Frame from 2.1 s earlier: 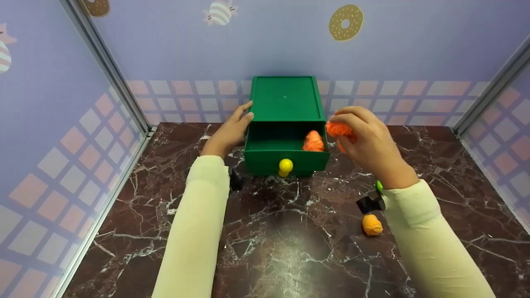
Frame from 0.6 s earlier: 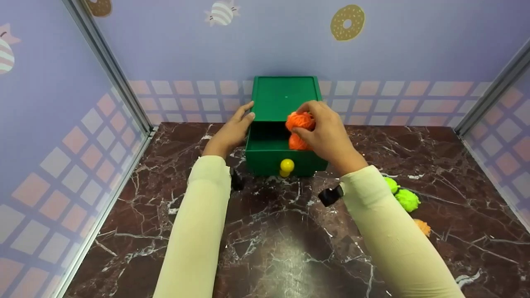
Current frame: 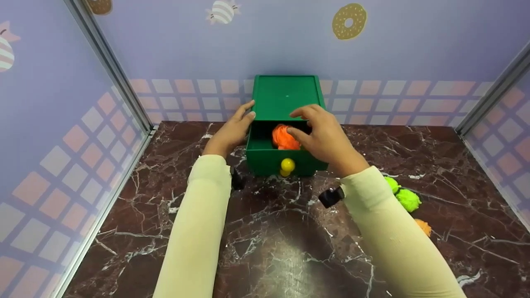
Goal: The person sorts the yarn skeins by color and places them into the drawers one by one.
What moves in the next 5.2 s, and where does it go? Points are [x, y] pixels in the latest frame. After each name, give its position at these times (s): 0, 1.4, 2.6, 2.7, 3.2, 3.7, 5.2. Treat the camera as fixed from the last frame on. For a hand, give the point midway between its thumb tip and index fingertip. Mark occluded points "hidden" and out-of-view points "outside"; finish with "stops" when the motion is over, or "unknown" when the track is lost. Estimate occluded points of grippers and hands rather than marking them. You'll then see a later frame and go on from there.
green drawer with yellow knob: [287, 152] [287, 152] [289, 151] [289, 149] [289, 143] [289, 137] [288, 130]
right hand: [286, 121] [287, 159] [280, 164] [281, 162] [282, 151] [282, 146] [282, 133]

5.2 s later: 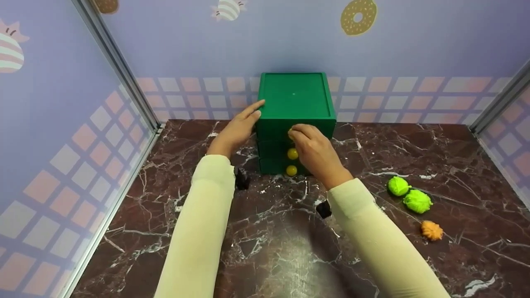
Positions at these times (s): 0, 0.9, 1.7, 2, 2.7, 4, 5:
green drawer with yellow knob: [293, 151] [293, 151] [293, 151] [293, 151] [293, 150] [292, 160] [293, 169]
right hand: [288, 132] [292, 148] [288, 151] [287, 151] [286, 151] [285, 166] [285, 178]

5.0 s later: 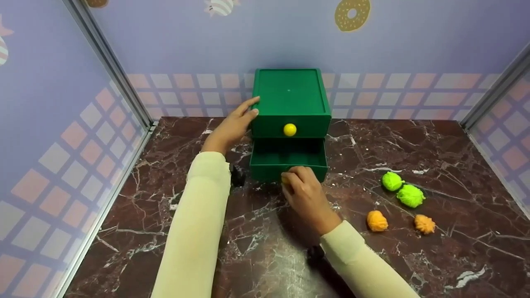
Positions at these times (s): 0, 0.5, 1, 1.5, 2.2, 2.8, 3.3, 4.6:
right hand: [281, 175] [280, 176] [280, 176] [285, 172] [308, 165] [330, 165] [343, 172] [361, 202]

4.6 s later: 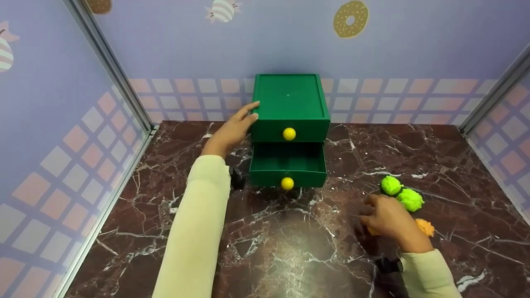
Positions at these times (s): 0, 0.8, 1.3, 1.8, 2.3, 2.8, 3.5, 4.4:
round light orange yarn skein: [374, 226] [373, 222] [369, 215] [362, 195] [355, 186] [349, 179] [334, 165] [318, 160]
right hand: [360, 206] [364, 220] [363, 210] [355, 193] [346, 183] [341, 177] [325, 163] [309, 158]

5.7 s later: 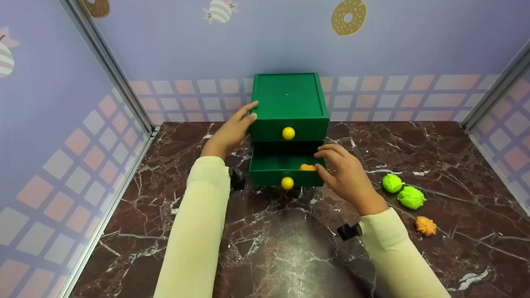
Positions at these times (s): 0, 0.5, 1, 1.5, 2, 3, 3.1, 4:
right hand: [312, 158] [320, 162] [335, 167] [345, 172] [359, 176] [385, 188] [386, 189] [397, 205]

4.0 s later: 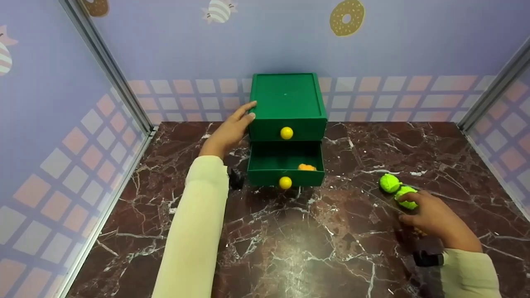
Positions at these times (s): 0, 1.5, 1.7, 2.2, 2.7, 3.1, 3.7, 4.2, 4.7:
tufted light orange yarn skein: [421, 229] [418, 223] [415, 220] [408, 208] [398, 199] [388, 192] [372, 181] [359, 174] [346, 169]
right hand: [394, 205] [406, 222] [404, 219] [396, 207] [387, 197] [378, 190] [362, 179] [350, 174] [336, 168]

